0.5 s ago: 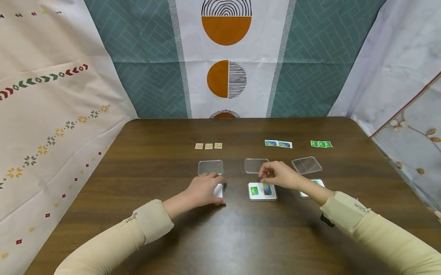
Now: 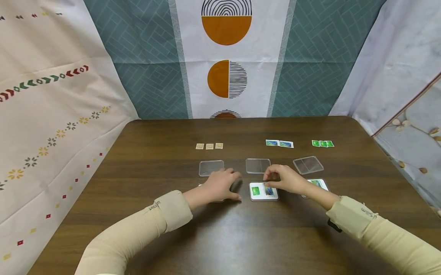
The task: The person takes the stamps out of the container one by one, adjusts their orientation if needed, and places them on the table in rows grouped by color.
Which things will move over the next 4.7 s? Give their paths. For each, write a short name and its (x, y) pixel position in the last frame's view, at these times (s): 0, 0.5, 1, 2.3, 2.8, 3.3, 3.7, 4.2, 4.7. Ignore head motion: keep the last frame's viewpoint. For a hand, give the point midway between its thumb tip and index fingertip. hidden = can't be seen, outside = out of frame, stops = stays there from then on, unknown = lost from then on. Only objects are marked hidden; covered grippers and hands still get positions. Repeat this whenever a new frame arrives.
left hand: (240, 188) (252, 190) stops
right hand: (264, 184) (262, 186) (259, 186) (256, 189) (257, 189) (256, 186) (255, 187) (256, 186) (259, 184)

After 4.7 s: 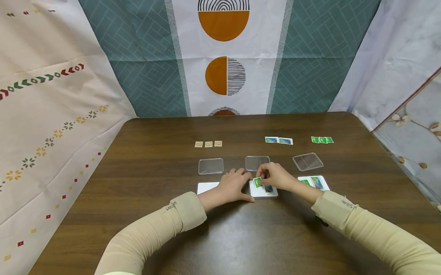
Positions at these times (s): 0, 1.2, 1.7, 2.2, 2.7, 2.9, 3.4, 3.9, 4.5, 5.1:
small green stamp: (258, 182) (260, 180) (264, 177) (271, 172) (277, 165) (279, 162) (286, 156) (295, 145) (304, 142) (307, 141)
right hand: (258, 182) (259, 178) (263, 174) (270, 169) (276, 163) (280, 161) (286, 154) (294, 143) (304, 140) (307, 139)

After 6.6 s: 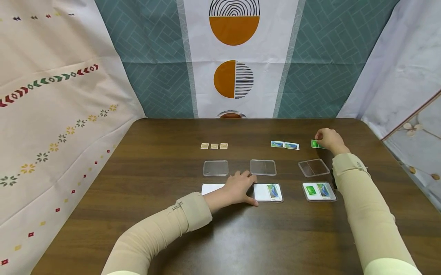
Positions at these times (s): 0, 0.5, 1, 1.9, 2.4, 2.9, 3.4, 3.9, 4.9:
right hand: (317, 141) (317, 142) (318, 143) (320, 146) (323, 148) (322, 150) (315, 153) (309, 159) (288, 177)

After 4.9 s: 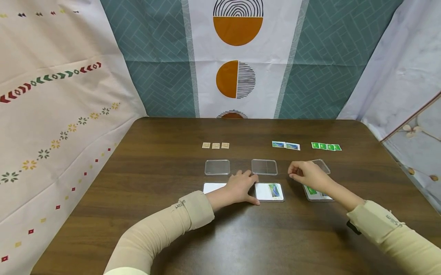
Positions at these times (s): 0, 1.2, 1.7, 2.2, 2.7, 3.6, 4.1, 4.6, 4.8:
right hand: (289, 176) (274, 190) (272, 192) (273, 190) (273, 190) (272, 188) (271, 185) (271, 186) (272, 189)

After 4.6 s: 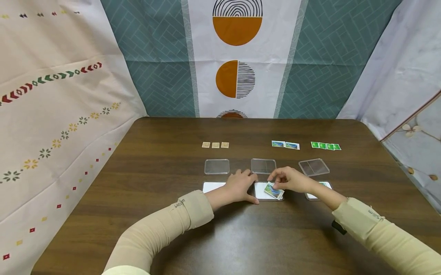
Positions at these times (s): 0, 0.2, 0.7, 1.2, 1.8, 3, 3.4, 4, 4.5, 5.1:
blue landscape stamp: (274, 192) (274, 192) (274, 188) (272, 184) (271, 171) (272, 148) (268, 144) (264, 141) stops
right hand: (270, 185) (272, 188) (273, 187) (272, 181) (270, 168) (269, 145) (266, 141) (262, 139) stops

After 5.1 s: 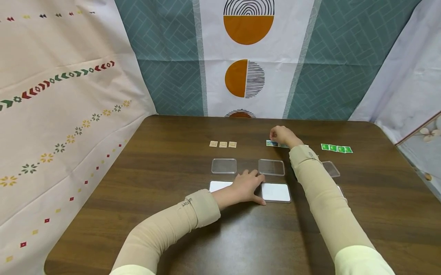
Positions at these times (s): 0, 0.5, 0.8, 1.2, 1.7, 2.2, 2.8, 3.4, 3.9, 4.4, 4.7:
left hand: (263, 195) (263, 195) (264, 195) (264, 195) (264, 194) (264, 194) (264, 194) (266, 192) (273, 192) (288, 194) (300, 192)
right hand: (271, 139) (273, 139) (275, 139) (277, 139) (280, 138) (284, 140) (293, 145) (306, 156) (316, 168) (326, 179) (334, 189)

